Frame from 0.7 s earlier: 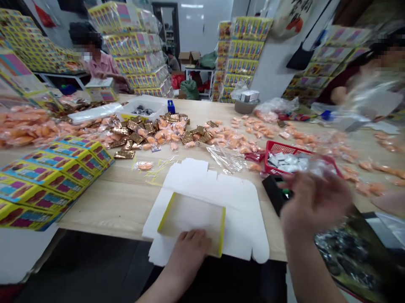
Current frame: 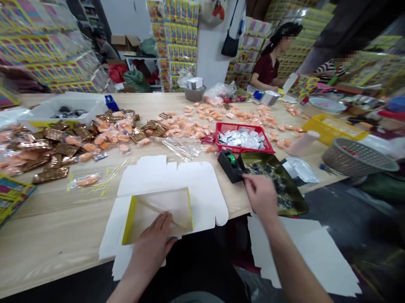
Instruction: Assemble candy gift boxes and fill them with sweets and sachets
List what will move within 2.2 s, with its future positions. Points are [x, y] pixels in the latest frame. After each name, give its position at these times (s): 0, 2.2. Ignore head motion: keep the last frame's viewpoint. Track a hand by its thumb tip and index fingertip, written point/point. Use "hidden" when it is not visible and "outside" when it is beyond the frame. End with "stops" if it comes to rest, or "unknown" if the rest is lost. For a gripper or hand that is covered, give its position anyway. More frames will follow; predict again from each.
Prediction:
yellow printed candy gift box: [158, 215] [167, 204]
wrapped foil tray: [300, 169] [165, 261]
left hand: [170, 234]/[172, 214] [151, 201]/[157, 193]
right hand: [244, 185]/[238, 178] [194, 268]/[185, 266]

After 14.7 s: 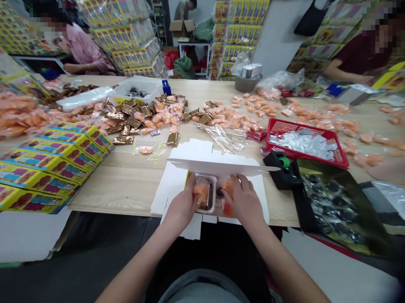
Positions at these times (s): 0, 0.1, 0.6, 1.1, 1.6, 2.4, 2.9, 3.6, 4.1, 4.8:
yellow printed candy gift box: [215, 190] [215, 190] [215, 190] [215, 188] [210, 209] [216, 185] [216, 185] [214, 188] [211, 188] [208, 193]
wrapped orange candy: [228, 189] [227, 192] [224, 199] [226, 193] hidden hidden hidden hidden hidden hidden
left hand: [196, 194]/[193, 175] [198, 194]/[194, 175] [205, 201]/[205, 187] [179, 167]/[172, 155] [184, 218]/[191, 194] [197, 185]/[191, 173] [189, 175]/[182, 156] [180, 176]/[184, 162] [172, 175]/[180, 163] [203, 216]/[192, 197]
right hand: [222, 189]/[226, 178] [225, 192]/[224, 182] [226, 192]/[228, 179] [259, 175]/[265, 164] [237, 223]/[237, 202] [255, 166]/[245, 168] [250, 190]/[246, 176] [240, 195]/[244, 182] [236, 196]/[239, 183] [233, 177]/[231, 169]

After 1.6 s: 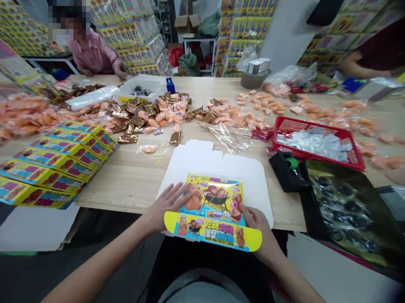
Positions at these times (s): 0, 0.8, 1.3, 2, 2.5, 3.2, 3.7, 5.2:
yellow printed candy gift box: [213, 210] [219, 187] [219, 187] [217, 191] [213, 190] [210, 195] [216, 191] [219, 179]
left hand: [186, 218]/[193, 195] [199, 187]/[194, 173] [191, 176]/[184, 157] [182, 177]/[187, 162] [174, 176]/[182, 163] [204, 219]/[193, 199] [197, 193]/[226, 186] [205, 184]/[224, 174]
right hand: [240, 227]/[240, 205] [261, 169]/[250, 171] [254, 193]/[250, 179] [244, 199]/[248, 185] [240, 199]/[243, 186] [237, 180]/[235, 171] [247, 189]/[239, 174] [296, 180]/[297, 184]

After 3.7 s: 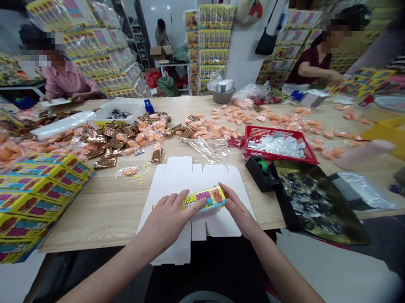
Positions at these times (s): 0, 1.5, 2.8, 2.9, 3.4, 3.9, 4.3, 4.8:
yellow printed candy gift box: [196, 203] [204, 186] [186, 193] [188, 192] [201, 192] [198, 187] [191, 193] [166, 204]
left hand: [180, 209]/[206, 196] [187, 197]/[204, 185] [208, 193]/[207, 189] [212, 194]/[206, 188] [191, 207]/[195, 182] [190, 201]/[190, 182] [178, 207]/[185, 203] [170, 216]/[179, 210]
right hand: [224, 195]/[217, 183] [268, 179]/[269, 182] [211, 195]/[226, 180] [212, 196]/[227, 181] [258, 172]/[266, 170] [268, 181]/[268, 184] [239, 195]/[236, 192] [181, 204]/[196, 186]

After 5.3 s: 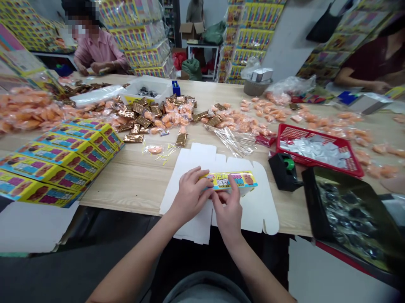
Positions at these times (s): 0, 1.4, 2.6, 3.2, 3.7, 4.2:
yellow printed candy gift box: [223, 182] [6, 150] [86, 160] [86, 165] stops
flat white cardboard box blank: [218, 168] [218, 168] [218, 168] [219, 193] [221, 203] [206, 198]
left hand: [210, 189]/[211, 187] [29, 166]/[12, 150] [105, 171]/[102, 155] [154, 186]/[152, 201] [172, 189]/[171, 187] [162, 175]/[169, 177]
right hand: [212, 191]/[229, 176] [191, 233]/[186, 225] unknown

